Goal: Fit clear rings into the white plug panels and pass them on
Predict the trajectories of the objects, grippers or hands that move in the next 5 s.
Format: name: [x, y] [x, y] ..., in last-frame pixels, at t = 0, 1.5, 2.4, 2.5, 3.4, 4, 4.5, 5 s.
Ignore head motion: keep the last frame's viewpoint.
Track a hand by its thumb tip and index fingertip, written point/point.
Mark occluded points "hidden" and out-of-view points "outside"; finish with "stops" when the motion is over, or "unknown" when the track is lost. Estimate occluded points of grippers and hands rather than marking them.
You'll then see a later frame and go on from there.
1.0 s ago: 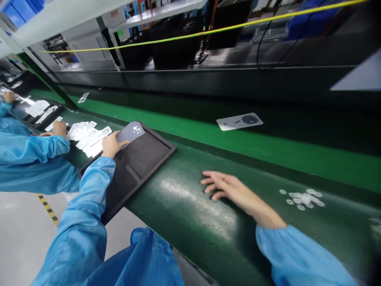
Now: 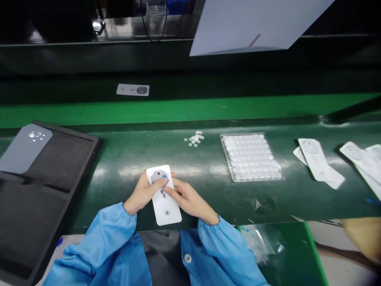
white panel with round module: [164, 195] [162, 196] [162, 196] [160, 194] [188, 178] [208, 190] [237, 182] [272, 172]
blue protective film tab: [165, 176] [164, 178] [177, 175] [209, 187] hidden hidden hidden hidden
left hand: [168, 177]/[171, 172] [156, 173]/[161, 173] [159, 171]/[166, 169] [159, 170]/[163, 163] [204, 164]/[193, 156] [224, 179]/[211, 164] [36, 151]/[23, 144] [18, 161]/[20, 159]
right hand: [163, 189]/[161, 193] [169, 179]/[166, 179] [179, 175]/[179, 179] [218, 189]/[217, 194] [282, 233]/[275, 228] [255, 215]/[256, 220] unknown

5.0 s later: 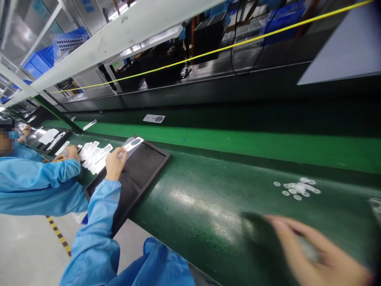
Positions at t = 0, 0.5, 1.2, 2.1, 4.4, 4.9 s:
white panel with round module: [129, 148] [230, 232] [232, 239] [232, 243] hidden hidden
left hand: [127, 154]/[128, 153] [235, 221]/[223, 190] [251, 228]/[252, 230] [234, 210]/[249, 234] [134, 154]/[128, 144] [130, 151]/[128, 152]
right hand: [258, 222]/[254, 214] [230, 227]/[225, 225] [255, 230]/[244, 217] [258, 236]/[243, 225] unknown

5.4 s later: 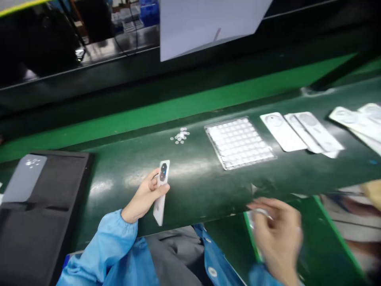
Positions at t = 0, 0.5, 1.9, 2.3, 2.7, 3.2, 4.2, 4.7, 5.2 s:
white panel with round module: [161, 192] [165, 186] [171, 186] [169, 182] [170, 184] [169, 184] [169, 186] [169, 184] [166, 185]
blue protective film tab: [164, 174] [168, 174] hidden [172, 172] [173, 174] [171, 174] hidden hidden hidden
left hand: [168, 183]/[166, 173] [169, 172]/[169, 174] [172, 176]/[173, 179] [169, 172]/[171, 173] [170, 175]/[171, 176] [170, 174]/[172, 174] [170, 173]/[171, 174] [170, 171]/[171, 169] [168, 170]/[170, 171]

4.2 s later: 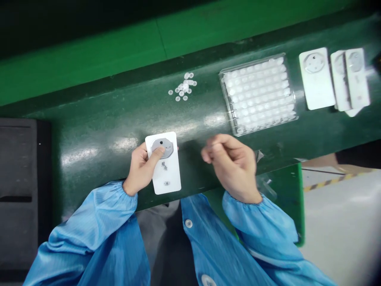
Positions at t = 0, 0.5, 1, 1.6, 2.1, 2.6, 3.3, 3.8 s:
white panel with round module: [164, 163] [170, 162] [156, 166] [155, 165] [159, 163] [168, 180] [154, 173] [155, 171]
small clear ring: hidden hidden [183, 100] [182, 128] [183, 199] [185, 170] [176, 163] [169, 153]
left hand: [167, 146]/[167, 145] [166, 144]/[166, 139] [163, 144]/[165, 142] [156, 141]/[137, 122] [158, 141]/[147, 121] [179, 176]/[187, 167] [180, 169]/[175, 160] [171, 161]/[143, 123]
right hand: [215, 146]/[212, 148] [284, 166]/[283, 159] [184, 97]/[182, 100] [185, 143]/[179, 131] [187, 198]/[182, 199] [181, 176]/[186, 178] [178, 163]/[179, 169] [171, 154]/[170, 157]

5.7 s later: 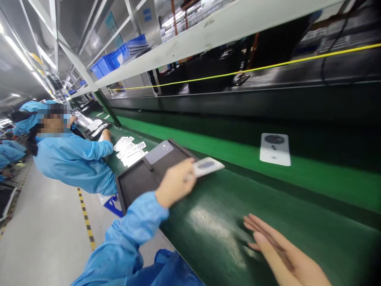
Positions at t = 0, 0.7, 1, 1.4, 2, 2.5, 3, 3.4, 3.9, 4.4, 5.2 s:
white panel with round module: [203, 168] [323, 281] [321, 282] [315, 279] [319, 279] outside outside outside outside outside outside
blue protective film tab: hidden [308, 261] [308, 264] [308, 267] [313, 266] outside hidden hidden hidden hidden hidden
left hand: [194, 179]/[197, 175] [312, 262]/[308, 247] [306, 259]/[307, 265] [305, 258]/[306, 264] [309, 260]/[313, 262] [307, 258]/[310, 261] [322, 264]/[311, 249] [312, 257]/[302, 243] [316, 261]/[293, 226] unknown
right hand: [253, 235]/[248, 218] outside/[319, 275] [320, 285]/[302, 264] outside/[300, 266] [323, 281]/[305, 263] outside unknown

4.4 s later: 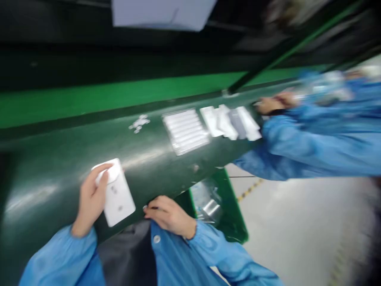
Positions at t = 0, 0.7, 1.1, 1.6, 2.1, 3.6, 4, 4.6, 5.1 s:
white panel with round module: [113, 195] [121, 193] [106, 197] [100, 200] [103, 199] [79, 214] [70, 97] [34, 90] [34, 90]
white panel with round module: hidden hidden hidden hidden hidden hidden hidden [81, 181] [116, 190]
small clear ring: [145, 209] [144, 198] [129, 180] [128, 182] [128, 184] hidden hidden hidden hidden
right hand: [148, 217]/[144, 212] [145, 195]/[143, 198] [129, 176]/[133, 183] [128, 182]/[131, 188] [126, 186]/[130, 189] [111, 201]/[117, 200] [76, 87]/[84, 90] [59, 196]/[61, 199] [126, 178]/[118, 176]

